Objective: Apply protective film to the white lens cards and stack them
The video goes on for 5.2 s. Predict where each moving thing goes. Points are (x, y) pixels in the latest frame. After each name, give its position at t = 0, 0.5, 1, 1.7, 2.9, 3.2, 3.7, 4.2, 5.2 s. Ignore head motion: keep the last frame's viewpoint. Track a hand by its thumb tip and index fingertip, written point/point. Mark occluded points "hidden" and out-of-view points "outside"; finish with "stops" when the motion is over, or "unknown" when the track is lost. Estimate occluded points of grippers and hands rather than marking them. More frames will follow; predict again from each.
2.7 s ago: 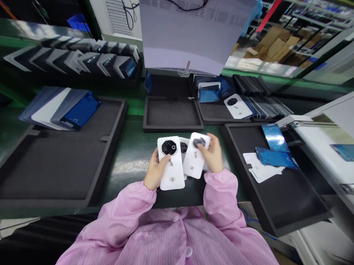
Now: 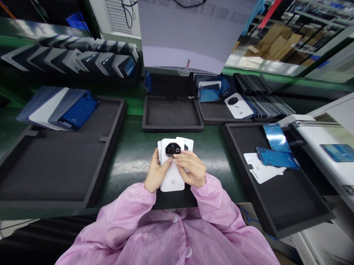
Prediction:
right hand: (179, 164)/(174, 165) (180, 161)/(174, 163) (180, 163)/(173, 164) (185, 153)/(189, 141) (181, 154)/(184, 151) (183, 153)/(186, 150) (182, 159)/(182, 162) (177, 168)/(175, 169) (178, 162)/(175, 159)

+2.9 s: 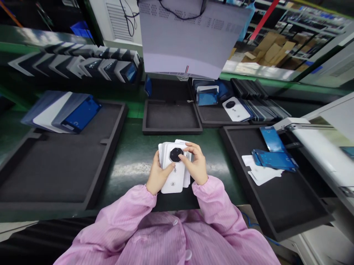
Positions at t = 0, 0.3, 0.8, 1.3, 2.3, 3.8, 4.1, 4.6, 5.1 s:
white phone back cover: hidden hidden hidden hidden hidden (174, 173) (177, 171) (174, 166) (171, 163)
right hand: (181, 155)/(183, 152) (182, 155)/(185, 151) (181, 160)/(181, 163) (176, 169)/(175, 170) (177, 163)/(175, 160) (182, 154)/(185, 151) (183, 155)/(184, 156) (177, 169)/(177, 167) (176, 169)/(176, 168)

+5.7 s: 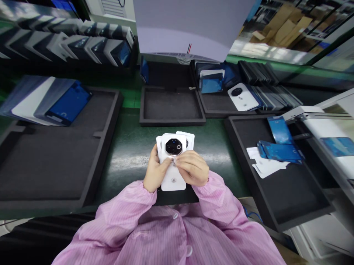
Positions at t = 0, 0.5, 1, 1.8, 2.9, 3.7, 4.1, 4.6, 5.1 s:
white phone back cover: (174, 163) (176, 165) (203, 151) (191, 158) (191, 158) (191, 158) (191, 158) hidden hidden
white phone back cover: hidden hidden (172, 162) (173, 163) (174, 163) (174, 162) (174, 162) (177, 164) (192, 153)
right hand: (178, 165)/(175, 166) (180, 153)/(188, 134) (210, 138)/(219, 128) (188, 146)/(191, 138) (178, 166)/(178, 167) (178, 166)/(178, 168) (180, 163)/(179, 165) (179, 156)/(190, 134) (195, 144)/(204, 129)

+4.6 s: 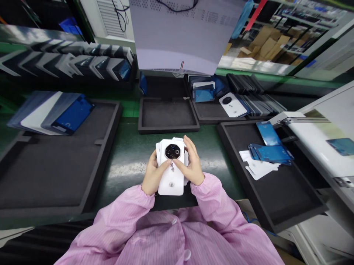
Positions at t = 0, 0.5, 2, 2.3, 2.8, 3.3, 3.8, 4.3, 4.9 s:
white phone back cover: (172, 167) (187, 157) (183, 156) (183, 156) (183, 156) (183, 156) (183, 156) hidden hidden
white phone back cover: hidden (165, 166) (169, 166) (169, 166) (169, 165) (169, 165) (169, 164) (171, 168) (192, 158)
left hand: (170, 159)/(162, 148) (165, 155)/(159, 147) (169, 159)/(159, 147) (170, 159)/(159, 147) (169, 159)/(158, 147) (170, 160)/(156, 147) (170, 160)/(157, 147) (172, 160)/(160, 148) (165, 156)/(157, 147)
right hand: (175, 159)/(184, 139) (189, 148)/(197, 135) (175, 167)/(173, 165) (174, 168)/(173, 166) (173, 170)/(171, 171) (174, 170)/(172, 170) (175, 166)/(172, 168) (174, 161)/(183, 142) (198, 144)/(203, 137)

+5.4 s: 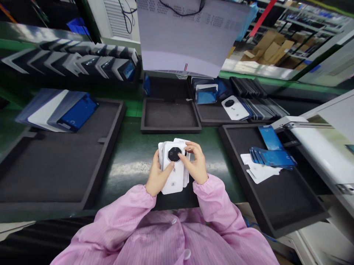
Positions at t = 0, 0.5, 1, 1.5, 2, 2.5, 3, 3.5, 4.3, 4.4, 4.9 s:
white phone back cover: (174, 167) (174, 168) (172, 166) (172, 166) (171, 166) (176, 168) (190, 160) (184, 156) stops
left hand: (173, 161)/(163, 148) (174, 161)/(164, 148) (171, 160)/(160, 147) (172, 160)/(159, 147) (172, 160)/(160, 147) (173, 161)/(165, 149) (166, 155)/(160, 148) (173, 161)/(163, 147) (170, 159)/(159, 147) stops
right hand: (182, 154)/(185, 150) (181, 159)/(181, 161) (176, 170)/(173, 168) (176, 170)/(173, 171) (177, 166)/(175, 166) (179, 157)/(184, 143) (196, 146)/(200, 138) (181, 153)/(184, 150) (177, 170)/(177, 171) stops

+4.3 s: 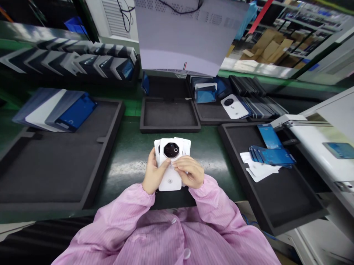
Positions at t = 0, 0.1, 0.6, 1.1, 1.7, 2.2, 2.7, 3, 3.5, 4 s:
white phone back cover: (170, 165) (171, 164) (170, 164) (170, 163) (172, 164) (177, 166) (186, 161) stops
right hand: (177, 169)/(177, 169) (176, 169)/(176, 169) (176, 168)/(174, 169) (177, 166)/(174, 168) (178, 159)/(176, 154) (179, 155)/(184, 141) (188, 150)/(193, 139) (183, 151)/(186, 146) (180, 154)/(183, 152) (176, 166)/(173, 168)

